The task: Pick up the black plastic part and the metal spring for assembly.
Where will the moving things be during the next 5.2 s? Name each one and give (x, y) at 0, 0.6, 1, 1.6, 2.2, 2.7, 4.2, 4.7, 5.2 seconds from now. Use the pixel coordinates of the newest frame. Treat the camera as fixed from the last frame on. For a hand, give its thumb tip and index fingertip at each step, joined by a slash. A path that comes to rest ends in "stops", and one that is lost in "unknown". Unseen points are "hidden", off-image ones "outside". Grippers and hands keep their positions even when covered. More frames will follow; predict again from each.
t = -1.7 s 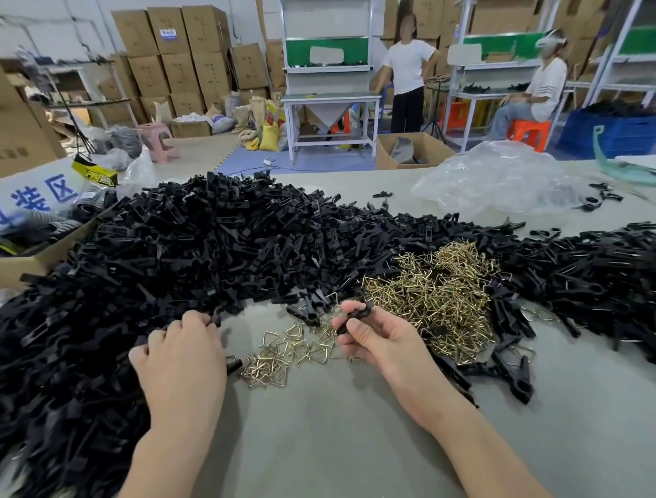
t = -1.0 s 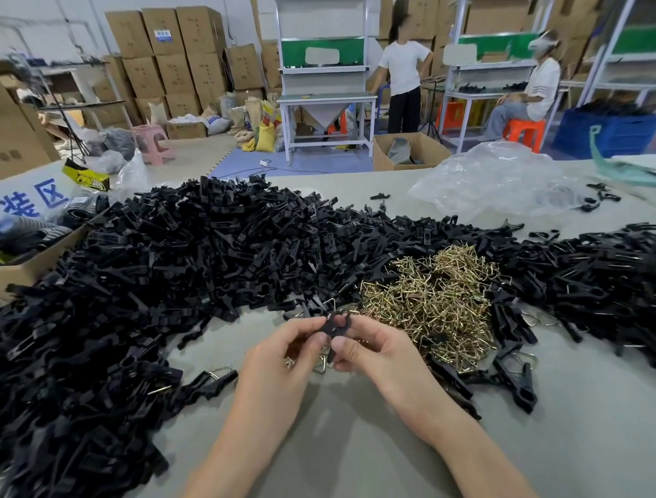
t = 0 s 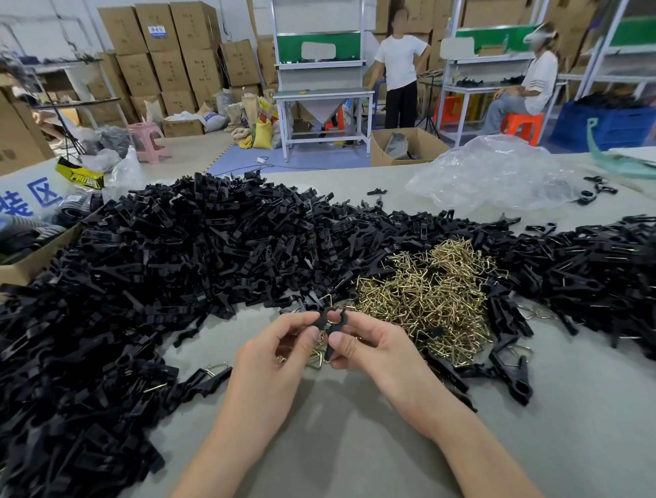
black plastic clip half: (335, 333) (336, 330) (335, 328) (342, 323) (340, 322) (337, 326) (325, 368) (329, 375) (341, 347)
black plastic clip half: (319, 322) (323, 323) (327, 326) (339, 313) (338, 312) (333, 316) (323, 363) (327, 368) (338, 343)
left hand: (314, 333)/(326, 323) (316, 333)/(326, 324) (317, 337)/(330, 327) (309, 354)/(301, 337) (293, 323)/(310, 326) (289, 318)/(295, 315) (335, 335)/(349, 338) (338, 331)/(349, 348) (318, 313)/(364, 334)
right hand: (329, 337)/(321, 318) (330, 338)/(319, 320) (327, 339)/(323, 305) (339, 332)/(347, 314) (337, 332)/(346, 313) (332, 338)/(344, 318) (295, 382)/(297, 368) (304, 391)/(307, 373) (324, 356)/(321, 333)

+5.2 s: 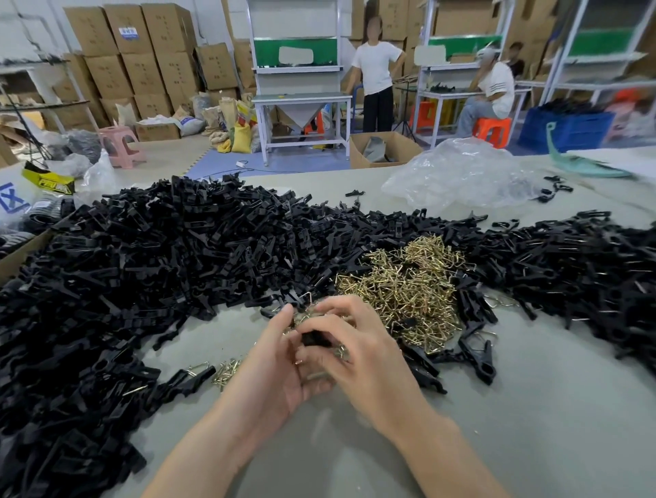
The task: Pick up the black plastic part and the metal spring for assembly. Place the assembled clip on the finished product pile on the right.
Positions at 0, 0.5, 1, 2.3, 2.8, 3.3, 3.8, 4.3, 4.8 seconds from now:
black plastic clip half: (319, 338) (642, 173) hidden hidden hidden hidden hidden hidden hidden
black plastic clip half: (316, 335) (637, 169) hidden hidden hidden hidden hidden hidden hidden
black plastic clip half: hidden hidden hidden hidden (287, 342) (270, 392) (306, 349) (322, 325) (321, 315)
black plastic clip half: hidden hidden hidden hidden hidden (243, 366) (277, 310) (269, 306) (293, 308)
left hand: (296, 307)/(341, 326) (255, 317)/(276, 317) (228, 346)/(219, 359) (229, 325)/(218, 348) (259, 306)/(274, 327) (182, 300)/(209, 319) (283, 303)/(301, 306) (275, 313)/(277, 286) (285, 318)/(294, 303)
right hand: (302, 347)/(299, 326) (549, 183)/(537, 209) (306, 318)/(305, 285) (294, 336)/(279, 326) (291, 321)/(266, 331) (244, 374)/(246, 382) (289, 333)/(280, 329) (310, 329)/(312, 304) (308, 326)/(314, 291)

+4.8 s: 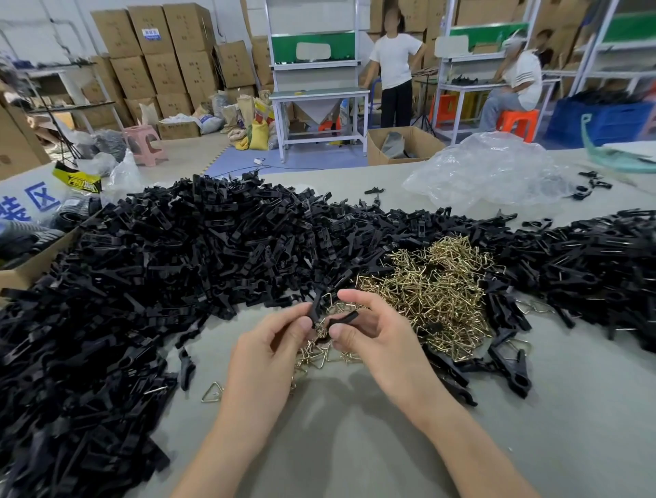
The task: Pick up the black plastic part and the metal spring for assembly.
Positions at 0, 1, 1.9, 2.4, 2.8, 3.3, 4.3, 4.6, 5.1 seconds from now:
black plastic clip half: (343, 319) (347, 313) (343, 308) (328, 315) (319, 331) (318, 332) (322, 361) (325, 363) (318, 347)
black plastic clip half: (315, 311) (334, 309) (339, 304) (325, 311) (316, 320) (315, 322) (319, 357) (323, 359) (315, 343)
brass wire spring: hidden hidden hidden (310, 331) (302, 319) (302, 321) hidden hidden hidden
left hand: (306, 321)/(315, 306) (328, 337)/(340, 313) (314, 355)/(311, 353) (300, 325)/(311, 321) (292, 314)/(298, 315) (293, 318)/(297, 323) (317, 312)/(355, 336) (317, 311)/(351, 318) (307, 306)/(350, 324)
right hand: (330, 330)/(336, 293) (336, 321)/(330, 293) (333, 324)/(331, 301) (315, 337)/(310, 310) (313, 344)/(311, 309) (313, 347)/(314, 313) (296, 363)/(297, 354) (294, 369)/(299, 358) (308, 350)/(300, 330)

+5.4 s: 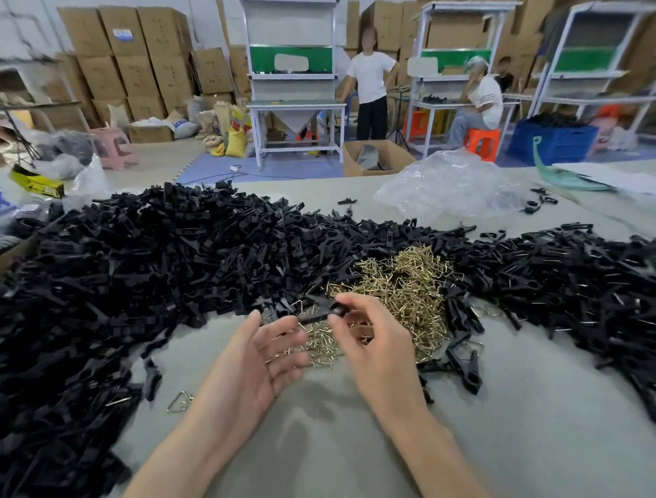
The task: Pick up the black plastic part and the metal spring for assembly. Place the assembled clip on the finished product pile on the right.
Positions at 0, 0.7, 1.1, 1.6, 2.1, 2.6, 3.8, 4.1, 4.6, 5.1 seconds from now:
black plastic clip half: hidden hidden hidden hidden (298, 329) (307, 323) (303, 322) (309, 313) (320, 308) (315, 308)
black plastic clip half: hidden hidden hidden (201, 322) (270, 309) (281, 314) (290, 317) (298, 312) (317, 305) (312, 305)
left hand: (263, 312)/(302, 321) (169, 370)/(157, 355) (189, 359)/(181, 343) (200, 325)/(200, 317) (264, 325)/(276, 318) (267, 321)/(281, 309) (287, 331)/(290, 323) (298, 338)/(301, 314) (292, 360)/(285, 347) (289, 374)/(281, 356)
right hand: (329, 316)/(332, 299) (325, 312)/(346, 268) (322, 318)/(336, 274) (320, 320)/(316, 287) (303, 320)/(285, 321) (307, 326)/(303, 315) (301, 332)/(294, 305) (298, 325)/(280, 316) (315, 324)/(305, 301) (311, 322)/(301, 302)

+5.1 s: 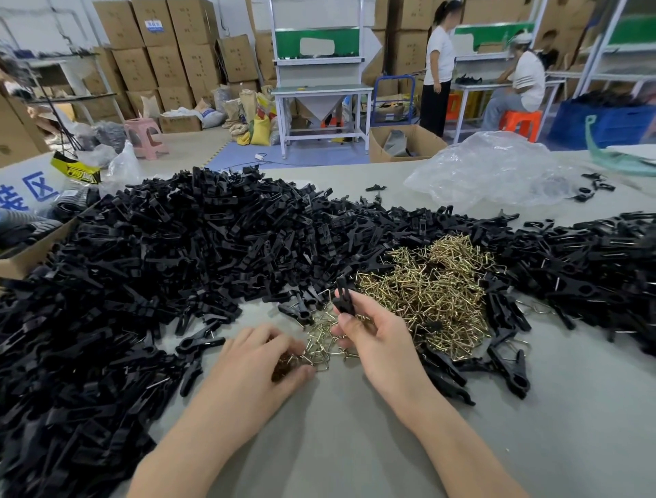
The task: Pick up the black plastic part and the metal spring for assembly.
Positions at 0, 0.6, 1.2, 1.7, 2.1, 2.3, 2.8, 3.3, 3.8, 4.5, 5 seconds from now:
black plastic clip half: (344, 300) (324, 306) (317, 325) (317, 329) (308, 341) (309, 346) (319, 365) (316, 380) (312, 379) (308, 351) (613, 189)
black plastic clip half: (341, 297) (321, 303) (308, 314) (311, 319) (305, 334) (308, 343) (316, 361) (314, 376) (311, 375) (306, 348) (620, 185)
brass wire spring: (299, 361) (295, 325) (299, 326) (301, 327) hidden hidden hidden hidden hidden hidden hidden
left hand: (317, 368)/(309, 348) (283, 318)/(307, 301) (294, 322)/(290, 294) (294, 321)/(293, 302) (292, 331)/(299, 303) (312, 311)/(329, 318) (316, 336)/(340, 338) (328, 333)/(344, 344) (322, 342)/(332, 347) (305, 313)/(320, 316) (247, 334)/(230, 320)
right hand: (340, 314)/(330, 294) (315, 329)/(306, 302) (324, 333)/(318, 310) (324, 337)/(314, 313) (316, 347)/(306, 325) (296, 358)/(294, 337) (291, 363)/(285, 352) (286, 389)/(281, 378) (285, 389)/(286, 379) (294, 355)/(288, 335) (577, 192)/(645, 213)

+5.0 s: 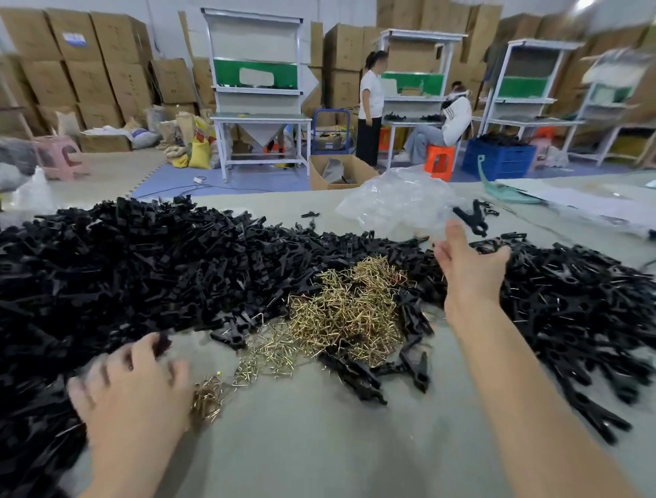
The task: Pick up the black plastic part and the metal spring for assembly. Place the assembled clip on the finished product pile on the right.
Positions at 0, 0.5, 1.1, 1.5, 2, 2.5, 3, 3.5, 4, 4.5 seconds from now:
black plastic clip half: hidden hidden hidden hidden hidden (206, 339) (259, 335) (270, 334) (265, 327) (261, 333)
black plastic clip half: hidden hidden hidden hidden hidden (190, 322) (225, 330) (230, 335) (240, 343) (242, 333)
left hand: (174, 362)/(157, 350) (159, 373)/(130, 363) (147, 354)/(147, 326) (157, 353)/(172, 331) (136, 346)/(144, 319) (198, 324)/(198, 299) (227, 335)/(222, 303) (232, 338)/(226, 305) (230, 336)/(246, 326) (233, 337)/(241, 321)
right hand: (449, 220)/(498, 235) (283, 321)/(287, 281) (274, 334)/(267, 301) (275, 335)/(265, 306) (277, 334)/(266, 307) (257, 336)/(246, 314) (264, 330)/(253, 322) (266, 338)/(261, 312) (262, 341)/(254, 314) (258, 341)/(256, 312)

